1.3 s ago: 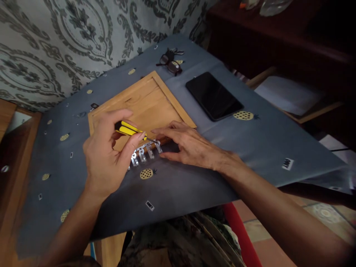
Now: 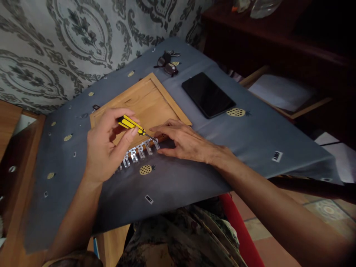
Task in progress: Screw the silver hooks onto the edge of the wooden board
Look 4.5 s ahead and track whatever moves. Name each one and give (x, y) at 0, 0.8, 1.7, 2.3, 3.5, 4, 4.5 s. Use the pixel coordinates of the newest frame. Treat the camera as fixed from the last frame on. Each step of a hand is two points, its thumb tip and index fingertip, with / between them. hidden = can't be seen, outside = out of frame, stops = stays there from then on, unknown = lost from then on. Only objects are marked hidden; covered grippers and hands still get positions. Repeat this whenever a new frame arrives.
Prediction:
left hand: (139, 129)/(137, 117) (132, 126)/(124, 109) (137, 130)/(131, 117) (140, 133)/(136, 120) (143, 129)/(143, 111) (143, 128)/(143, 112) (144, 132)/(142, 118)

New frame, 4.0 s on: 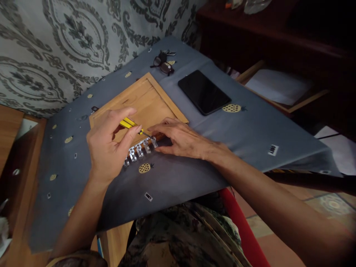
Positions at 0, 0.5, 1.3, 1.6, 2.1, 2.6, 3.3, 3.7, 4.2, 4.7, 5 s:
yellow and black screwdriver: (135, 128) (134, 128) (131, 126) (128, 128) (130, 127) (132, 126) (131, 125) (132, 125) (134, 126) (128, 129) (128, 129)
left hand: (138, 126)/(137, 111) (139, 131)/(137, 117) (132, 125)/(126, 111) (129, 124)/(120, 111) (131, 126)/(125, 113) (136, 124)/(132, 113) (132, 125)/(131, 108) (134, 125)/(133, 106) (133, 128)/(137, 107) (129, 127)/(126, 113) (128, 127)/(126, 115)

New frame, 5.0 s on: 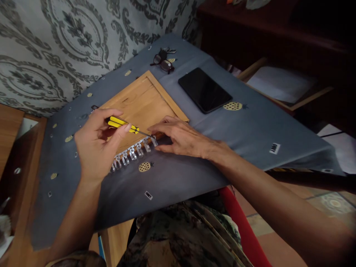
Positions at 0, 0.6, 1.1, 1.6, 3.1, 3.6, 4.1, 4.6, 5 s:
yellow and black screwdriver: (127, 127) (129, 126) (134, 122) (133, 124) (131, 125) (133, 124) (137, 122) stops
left hand: (128, 125)/(125, 113) (130, 127)/(126, 116) (136, 123)/(138, 109) (134, 128)/(138, 112) (132, 125)/(129, 113) (135, 124)/(133, 111) (139, 123)/(141, 107) (141, 126)/(139, 109) (139, 123)/(137, 102)

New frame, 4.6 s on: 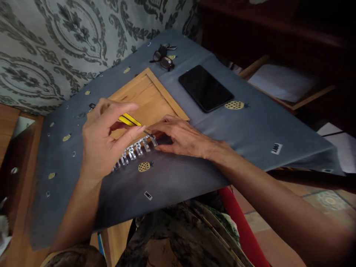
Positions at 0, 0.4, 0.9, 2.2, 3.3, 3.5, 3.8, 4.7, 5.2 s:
left hand: (140, 126)/(138, 108) (138, 122)/(136, 101) (139, 125)/(140, 110) (131, 124)/(126, 110) (133, 124)/(130, 112) (133, 125)/(129, 112) (134, 127)/(129, 113) stops

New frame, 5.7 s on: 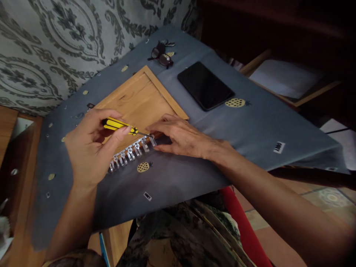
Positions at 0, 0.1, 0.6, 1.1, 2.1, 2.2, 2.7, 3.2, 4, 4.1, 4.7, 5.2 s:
yellow and black screwdriver: (127, 128) (126, 128) (126, 129) (127, 132) (128, 128) (129, 127) (131, 121) (126, 122) (121, 130) stops
left hand: (128, 128)/(124, 117) (128, 129)/(123, 116) (129, 129)/(123, 117) (128, 131)/(123, 121) (132, 127)/(129, 111) (132, 126)/(131, 108) (134, 122)/(129, 104) (126, 122)/(120, 103) (122, 130)/(115, 117) (124, 128)/(117, 117) (121, 127)/(116, 115) (124, 127)/(120, 115)

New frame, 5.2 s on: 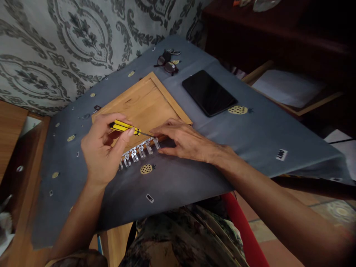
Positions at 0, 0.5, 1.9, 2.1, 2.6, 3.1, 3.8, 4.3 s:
yellow and black screwdriver: (131, 130) (133, 125) (137, 121) (135, 123) (136, 122) (136, 123) (127, 131) (128, 129)
left hand: (132, 129)/(129, 118) (136, 126)/(133, 115) (139, 120)/(140, 108) (139, 121)/(136, 109) (139, 118)/(142, 105) (138, 120)/(148, 110) (127, 129)/(128, 116) (129, 129)/(131, 116)

